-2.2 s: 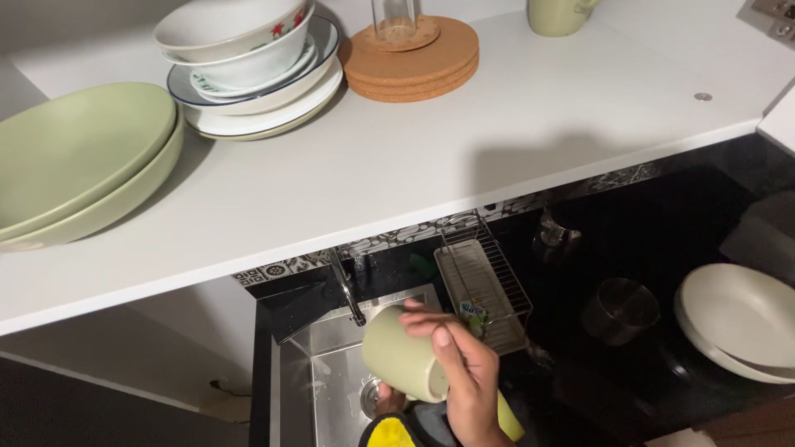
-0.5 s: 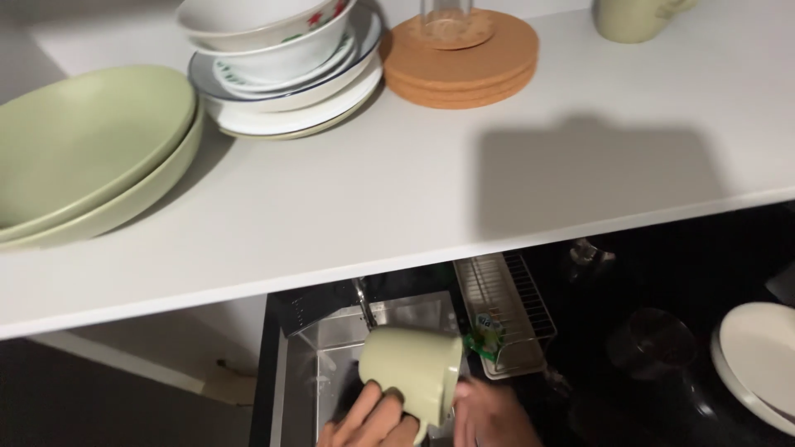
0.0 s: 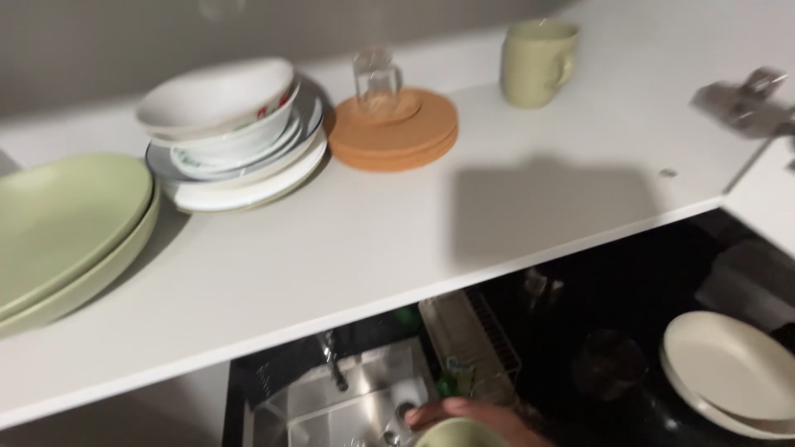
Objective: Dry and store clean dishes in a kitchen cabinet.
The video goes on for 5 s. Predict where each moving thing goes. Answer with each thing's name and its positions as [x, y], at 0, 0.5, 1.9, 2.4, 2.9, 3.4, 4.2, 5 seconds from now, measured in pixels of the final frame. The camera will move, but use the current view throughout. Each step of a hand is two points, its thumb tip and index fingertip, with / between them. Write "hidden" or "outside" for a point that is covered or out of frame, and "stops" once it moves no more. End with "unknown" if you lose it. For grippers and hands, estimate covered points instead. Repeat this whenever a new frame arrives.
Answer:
pale green mug: [457, 435] [354, 279] [718, 28] [565, 226] [456, 415] outside outside outside
pale green mug: [538, 63] [536, 55] [539, 91] stops
grey and yellow cloth: hidden [393, 408] [513, 231] [568, 372] hidden hidden hidden hidden
right hand: outside/[448, 411] [554, 44]/[587, 53] outside [683, 283]/[620, 283] [576, 436]/[524, 443] outside outside outside

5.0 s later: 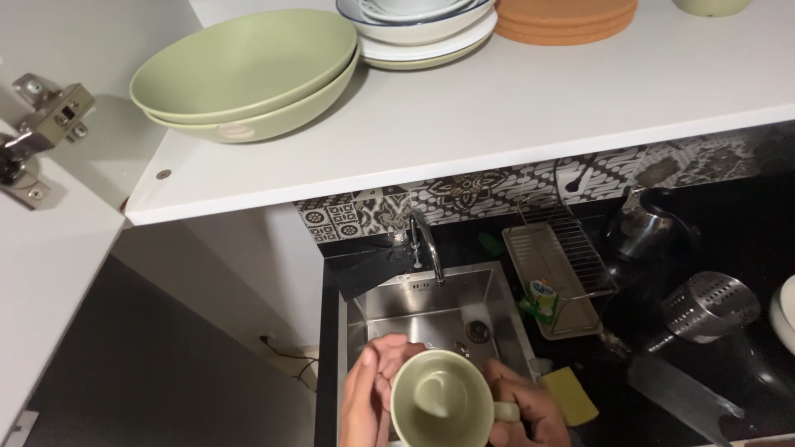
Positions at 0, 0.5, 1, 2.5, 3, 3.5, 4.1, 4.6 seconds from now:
pale green mug: [441, 402] [419, 404] [430, 369] hidden [407, 377] [416, 358] [755, 247] outside
pale green mug: [713, 6] [713, 6] [713, 6] [713, 6] [713, 6] [713, 6] [713, 6] outside
grey and yellow cloth: hidden hidden [469, 421] hidden [486, 392] [585, 389] [738, 385] outside
left hand: [377, 347]/[413, 346] [335, 382]/[420, 359] [381, 358]/[401, 341] [405, 378]/[430, 325] [340, 349]/[396, 318] [388, 370]/[416, 359] [531, 281]/[555, 274] [786, 28]/outside
right hand: [503, 409]/[497, 409] [472, 398]/[477, 406] [485, 331]/[471, 354] unknown

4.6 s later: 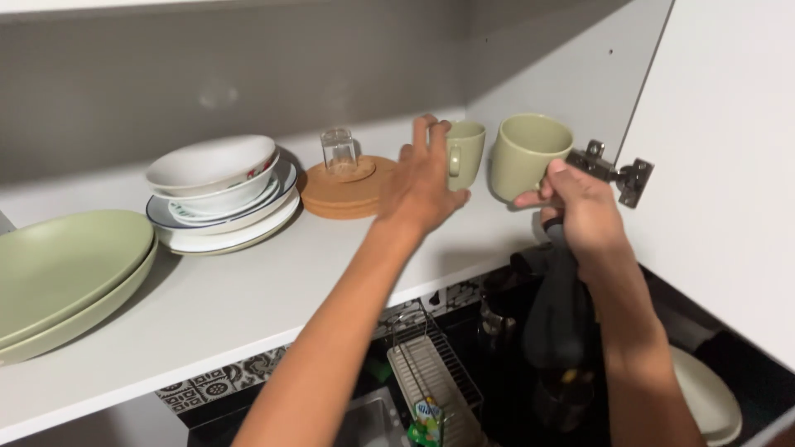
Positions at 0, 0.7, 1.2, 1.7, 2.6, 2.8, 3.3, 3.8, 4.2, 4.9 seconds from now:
pale green mug: [528, 158] [510, 165] [500, 149] [501, 155] [503, 144] [493, 158] [493, 158] [490, 159] [483, 161] [479, 156]
pale green mug: [461, 154] [458, 155] [443, 143] [446, 142] [461, 136] [460, 134] [463, 126] stops
grey and yellow cloth: [558, 310] [545, 297] [548, 264] [552, 269] [558, 254] [534, 303] [598, 364] [592, 245] [587, 228] [580, 232]
left hand: [465, 194]/[448, 129] [465, 142]/[448, 147] [457, 138]/[451, 135] [460, 140]/[452, 130] [443, 134]/[444, 119] [443, 134]/[443, 119] [452, 108]/[439, 128] [460, 151]/[459, 167] [465, 137]/[460, 165] [460, 176]/[466, 171]
right hand: [557, 159]/[545, 193] [532, 156]/[524, 186] [518, 137]/[508, 167] [518, 152]/[517, 175] [474, 165]/[471, 167] [509, 192]/[505, 196] [542, 234]/[546, 219] [493, 163]/[504, 147] [470, 151]/[499, 146] [474, 155]/[495, 143]

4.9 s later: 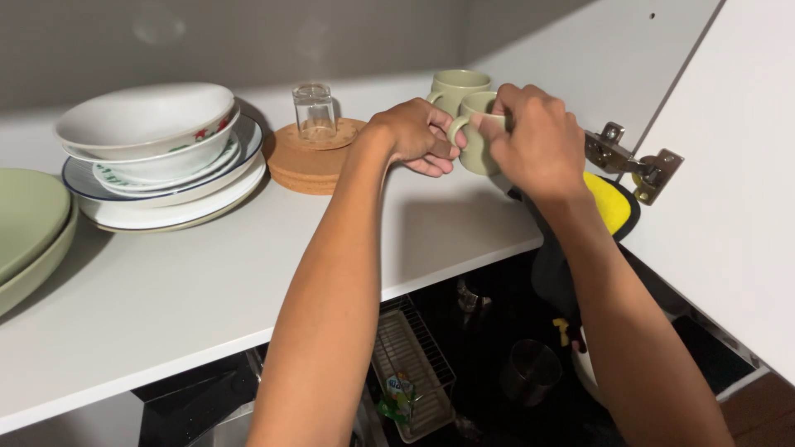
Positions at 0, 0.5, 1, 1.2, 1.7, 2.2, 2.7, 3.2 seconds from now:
grey and yellow cloth: [584, 230] [584, 237] [597, 234] [588, 232] [583, 250] [579, 238] [568, 234] [564, 234]
left hand: [455, 152]/[462, 147] [468, 114]/[464, 149] [472, 110]/[459, 145] [476, 119]/[461, 150] [449, 115]/[455, 132] [466, 134]/[466, 145] [467, 122]/[453, 141] [452, 122]/[454, 129]
right hand: [476, 130]/[502, 119] [518, 99]/[516, 105] [461, 168]/[498, 119] [462, 164]/[504, 120] [521, 118]/[519, 112] [475, 134]/[504, 112] [451, 164]/[496, 115] [467, 166]/[494, 112]

